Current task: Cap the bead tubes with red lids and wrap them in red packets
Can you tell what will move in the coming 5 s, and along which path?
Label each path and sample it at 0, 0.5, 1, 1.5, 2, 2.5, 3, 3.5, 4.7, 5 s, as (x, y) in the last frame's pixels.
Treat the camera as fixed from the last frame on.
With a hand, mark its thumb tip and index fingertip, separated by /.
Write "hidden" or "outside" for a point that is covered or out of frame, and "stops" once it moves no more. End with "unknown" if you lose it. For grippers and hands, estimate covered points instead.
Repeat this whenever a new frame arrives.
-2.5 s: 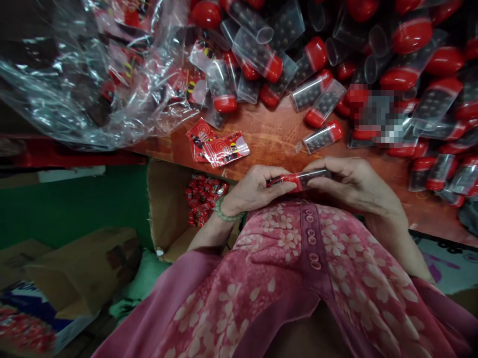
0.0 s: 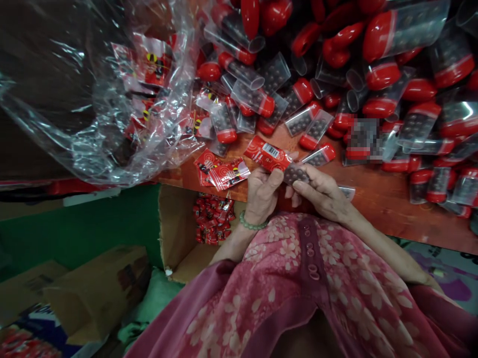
clear bead tube with red lid: (291, 172) (290, 170) (286, 169) (283, 171) (287, 181) (265, 204) hidden hidden hidden hidden
red printed packet sleeve: (268, 155) (271, 155) (270, 159) (268, 162) (280, 175) (265, 203) hidden hidden hidden hidden
clear bead tube with red lid: (344, 193) (344, 193) (344, 193) (344, 193) (344, 193) (344, 193) (338, 191) (338, 193) (324, 186) (322, 187)
left hand: (282, 164)/(289, 167) (288, 168)/(298, 173) unknown
right hand: (293, 183)/(289, 185) (289, 183)/(290, 188) (287, 183)/(287, 186) (284, 185)/(282, 180) (283, 198)/(296, 185) (283, 227)/(288, 208) (339, 197)/(342, 178) (333, 198)/(335, 191) (320, 195)/(322, 186) (316, 196)/(318, 187)

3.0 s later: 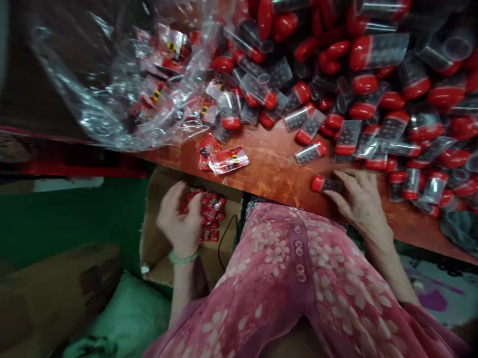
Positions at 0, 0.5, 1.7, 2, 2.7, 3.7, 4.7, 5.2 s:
clear bead tube with red lid: (329, 185) (328, 187) (316, 177) (314, 176) (293, 179) (292, 182) (297, 165) (294, 154)
red printed packet sleeve: (229, 160) (229, 160) (234, 153) (234, 152) (266, 178) (271, 181) (277, 158) (274, 144)
left hand: (201, 196)/(184, 186) (239, 166)/(242, 162) (237, 157)/(239, 164) (239, 159)/(237, 162) (277, 184)/(271, 182) (284, 183)/(282, 189) (288, 161)/(288, 171) (290, 149)/(287, 161)
right hand: (329, 190)/(332, 173) (324, 191)/(326, 185) (312, 185)/(315, 178) (309, 184)/(310, 177) (294, 186)/(288, 180) (288, 186)/(281, 176) (292, 166)/(291, 162) (291, 160)/(294, 147)

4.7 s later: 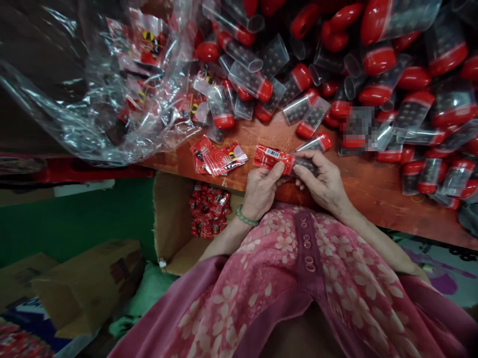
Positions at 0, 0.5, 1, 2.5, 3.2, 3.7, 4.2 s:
clear bead tube with red lid: (297, 164) (294, 153) (289, 151) (292, 153) (286, 167) (288, 187) hidden
red printed packet sleeve: (274, 159) (270, 144) (265, 136) (273, 140) (278, 161) (287, 186) hidden
left hand: (287, 162)/(288, 170) (287, 150)/(286, 160) (277, 140)/(279, 145) (287, 147)/(284, 157) (295, 167)/(294, 175) (299, 198)/(298, 195) (188, 211)/(172, 204)
right hand: (291, 166)/(291, 160) (290, 159)/(293, 143) (289, 163)/(287, 148) (286, 170)/(293, 146) (286, 184)/(292, 161) (284, 214)/(293, 181) (314, 181)/(310, 183)

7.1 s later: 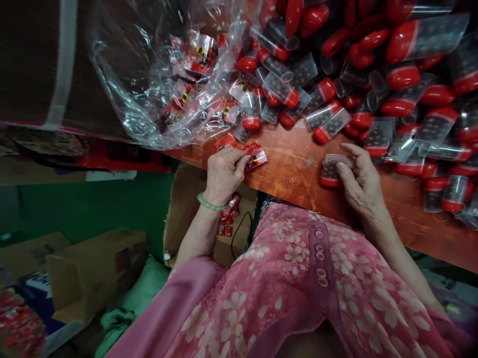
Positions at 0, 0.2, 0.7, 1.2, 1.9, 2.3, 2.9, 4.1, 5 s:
clear bead tube with red lid: (334, 170) (330, 173) (323, 175) (310, 191) (307, 192) (310, 180) (312, 160) (318, 138) (324, 138)
red printed packet sleeve: (252, 155) (251, 154) (276, 177) (286, 192) (285, 193) (290, 182) (287, 152) (302, 116) (315, 127)
left hand: (249, 156)/(248, 164) (254, 159)/(252, 163) (285, 187)/(273, 184) (295, 198)/(284, 193) (299, 199)/(296, 197) (285, 176)/(294, 172) (301, 154)/(303, 166) (319, 124)/(318, 128) (343, 137)/(337, 143)
right hand: (337, 166)/(334, 148) (333, 174)/(338, 150) (327, 182)/(333, 169) (318, 196)/(309, 194) (310, 194)/(303, 191) (314, 181)/(313, 171) (314, 166)/(318, 158) (318, 155)/(323, 146) (327, 156)/(331, 148)

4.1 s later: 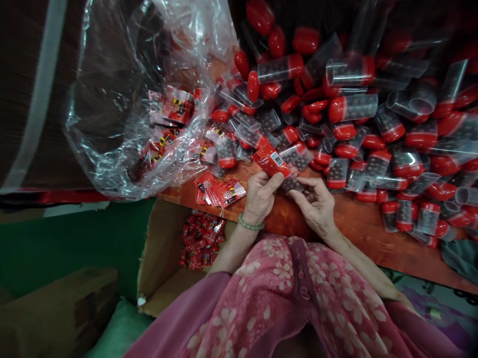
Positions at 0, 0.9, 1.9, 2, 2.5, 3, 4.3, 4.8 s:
clear bead tube with red lid: (288, 179) (291, 180) (286, 205) (272, 210) hidden hidden hidden hidden
red printed packet sleeve: (271, 162) (285, 170) (285, 204) (272, 209) hidden hidden hidden hidden
clear bead tube with red lid: (300, 160) (300, 160) (300, 160) (300, 160) (300, 160) (295, 167) (288, 200) (285, 217)
red printed packet sleeve: (229, 191) (229, 191) (229, 191) (229, 191) (229, 191) (231, 186) (246, 203) (259, 218)
left hand: (284, 173)/(287, 170) (305, 184)/(304, 182) (295, 216)/(297, 212) (280, 220)/(283, 211) (196, 227)/(177, 214) (236, 197)/(241, 193) (258, 211)/(253, 208) (274, 225)/(270, 219)
right hand: (290, 192)/(295, 182) (296, 196)/(301, 184) (288, 227)/(296, 209) (281, 233)/(285, 212) (298, 182)/(287, 175) (293, 176)/(283, 162) (286, 211)/(280, 197) (280, 224)/(271, 218)

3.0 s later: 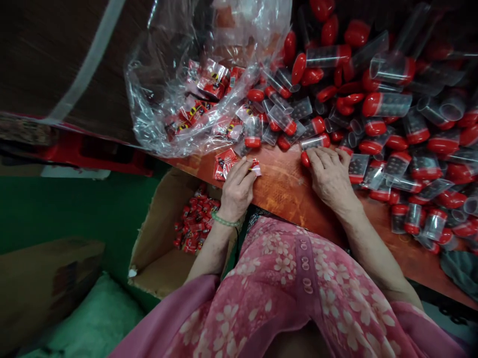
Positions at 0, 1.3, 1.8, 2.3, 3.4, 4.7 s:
clear bead tube with red lid: (315, 157) (311, 181) (304, 198) (302, 201) (312, 189) (303, 179)
red printed packet sleeve: (249, 167) (267, 181) (277, 196) (281, 201) (294, 185) (293, 166)
left hand: (254, 177)/(258, 174) (279, 188)/(274, 185) (294, 203)/(288, 199) (294, 206)/(291, 204) (297, 197)/(296, 186) (306, 170)/(309, 180)
right hand: (312, 166)/(304, 151) (309, 190)/(302, 179) (299, 203)/(290, 198) (298, 206)/(288, 203) (307, 193)/(306, 189) (304, 192)/(306, 172)

